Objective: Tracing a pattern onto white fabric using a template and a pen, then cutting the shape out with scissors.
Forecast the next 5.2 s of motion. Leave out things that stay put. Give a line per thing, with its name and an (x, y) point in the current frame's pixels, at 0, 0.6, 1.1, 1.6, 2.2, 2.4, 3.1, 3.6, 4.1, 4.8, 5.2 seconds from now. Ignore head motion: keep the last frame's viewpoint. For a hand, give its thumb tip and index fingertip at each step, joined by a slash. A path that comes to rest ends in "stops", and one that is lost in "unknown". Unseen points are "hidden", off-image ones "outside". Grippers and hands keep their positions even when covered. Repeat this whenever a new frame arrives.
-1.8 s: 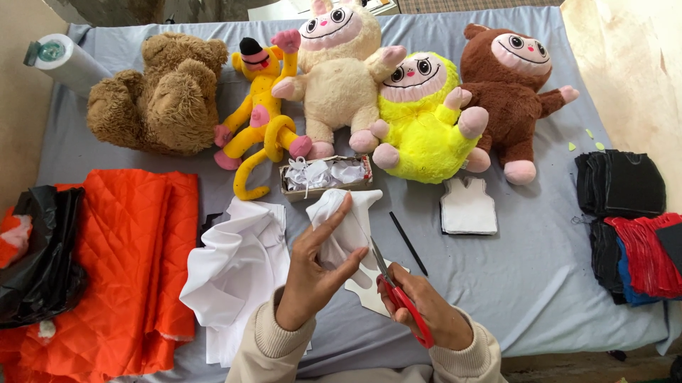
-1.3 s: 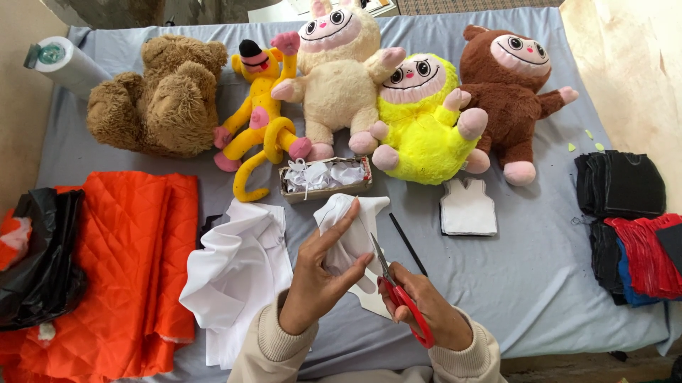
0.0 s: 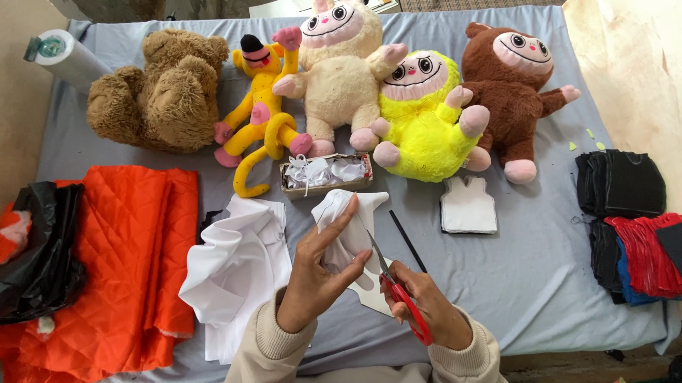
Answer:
left hand: (371, 252)/(355, 200) (370, 252)/(354, 199) (369, 252)/(353, 199) (370, 252)/(354, 199) (369, 251)/(353, 199) (369, 251)/(353, 199) (370, 252)/(355, 200) (373, 254)/(356, 201) (380, 263)/(368, 209) stops

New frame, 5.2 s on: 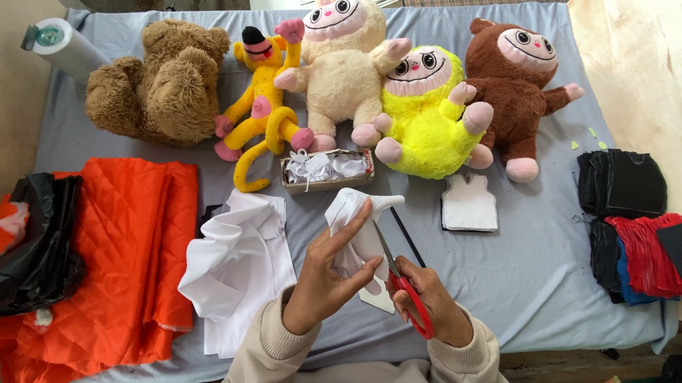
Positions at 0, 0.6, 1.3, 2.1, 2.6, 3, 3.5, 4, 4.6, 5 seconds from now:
left hand: (381, 257)/(369, 204) (363, 238)/(355, 205) (376, 248)/(361, 204) (380, 256)/(367, 209) (381, 256)/(368, 209) (381, 255)/(369, 208) (382, 255)/(369, 208) (385, 254)/(372, 206) (384, 254)/(367, 203) (387, 262)/(371, 207)
right hand: (399, 295)/(394, 295) (401, 309)/(395, 295) (404, 304)/(388, 299) (403, 302)/(380, 289) (399, 298)/(388, 291) (399, 300)/(388, 291) (394, 292)/(389, 291) (392, 287)/(392, 291) (403, 299)/(379, 284) (402, 298)/(381, 283)

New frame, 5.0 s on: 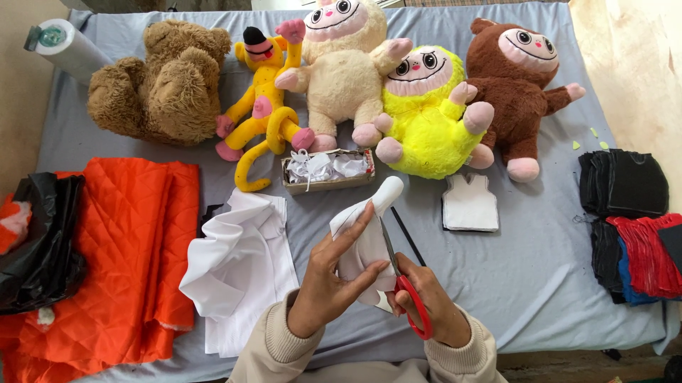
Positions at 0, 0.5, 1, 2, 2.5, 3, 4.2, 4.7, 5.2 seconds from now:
small white fabric piece with traced outline: (363, 237) (364, 237) (354, 231) (350, 231) (357, 234) (359, 235) (360, 240) stops
left hand: (387, 262)/(371, 207) (388, 264)/(371, 207) (372, 244)/(364, 208) (368, 244)/(360, 204) (374, 253)/(369, 211) (379, 252)/(372, 211) stops
right hand: (402, 298)/(380, 283) (399, 296)/(384, 285) (398, 295)/(389, 292) (388, 284)/(390, 295) (400, 299)/(389, 292) (393, 289)/(391, 292) (402, 296)/(392, 291) (393, 285)/(398, 292) (395, 287)/(399, 291)

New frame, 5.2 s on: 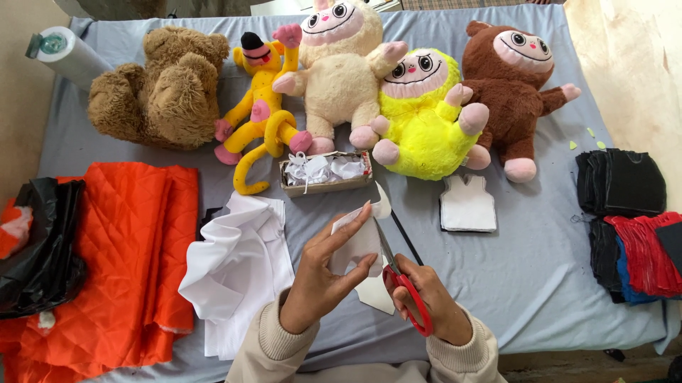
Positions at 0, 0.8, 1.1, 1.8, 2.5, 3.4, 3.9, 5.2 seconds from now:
red-handled scissors: (395, 272) (401, 251) (382, 261) (410, 238) (408, 238) (407, 237) (413, 237) (397, 267)
small white fabric piece with traced outline: (358, 240) (348, 292) (352, 286) (350, 235) (359, 246) (358, 245) (350, 226) (353, 219)
left hand: (376, 255)/(370, 206) (374, 304)/(340, 216) (372, 300)/(355, 220) (314, 238)/(318, 212) (347, 247)/(359, 233) (351, 241)/(359, 220) (366, 238)/(340, 190) (374, 233)/(333, 190)
right hand: (393, 286)/(397, 291) (377, 271)/(385, 254) (358, 281)/(369, 270) (384, 247)/(392, 245) (378, 249)/(393, 245) (378, 247)/(389, 235) (384, 244)/(396, 230) (409, 293)/(375, 285)

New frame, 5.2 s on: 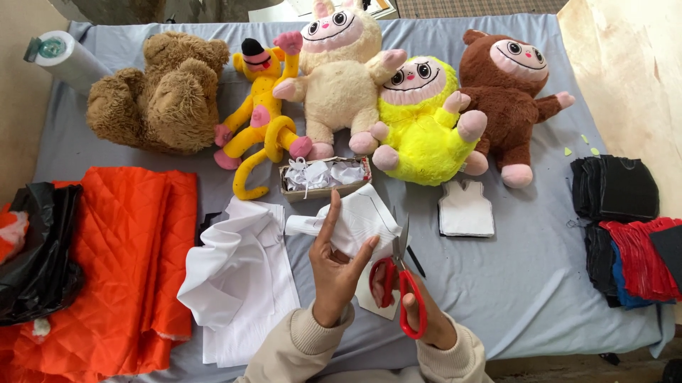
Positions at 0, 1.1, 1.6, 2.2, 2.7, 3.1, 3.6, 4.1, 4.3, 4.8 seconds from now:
small white fabric piece with traced outline: (355, 223) (354, 218) (351, 214) stops
right hand: (411, 297)/(376, 290) (405, 300)/(380, 292) (406, 302)/(379, 290) (405, 300)/(376, 283) (405, 297)/(368, 269) (406, 299)/(366, 259) (409, 299)/(368, 270) (406, 294)/(395, 293) stops

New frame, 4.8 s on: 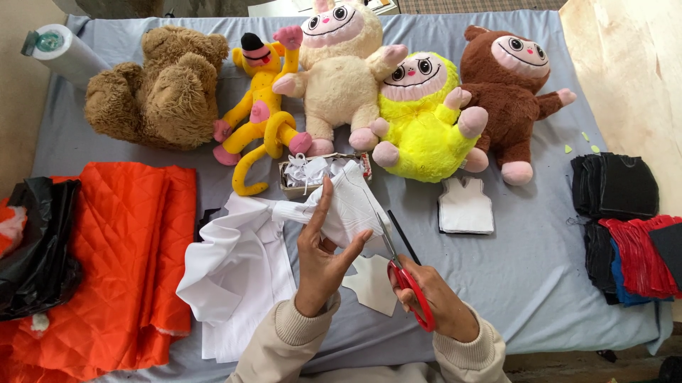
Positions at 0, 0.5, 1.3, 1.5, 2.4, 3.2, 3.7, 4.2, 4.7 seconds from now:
left hand: (370, 233)/(326, 180) (371, 233)/(326, 181) (372, 232)/(327, 180) (372, 232)/(326, 181) (380, 247)/(339, 191) stops
right hand: (402, 289)/(396, 292) (403, 291)/(396, 290) (399, 283)/(394, 289) (395, 281)/(391, 288) (405, 287)/(386, 285) (404, 287)/(387, 285) (398, 282)/(392, 286) (403, 288)/(389, 284) (394, 278)/(392, 284)

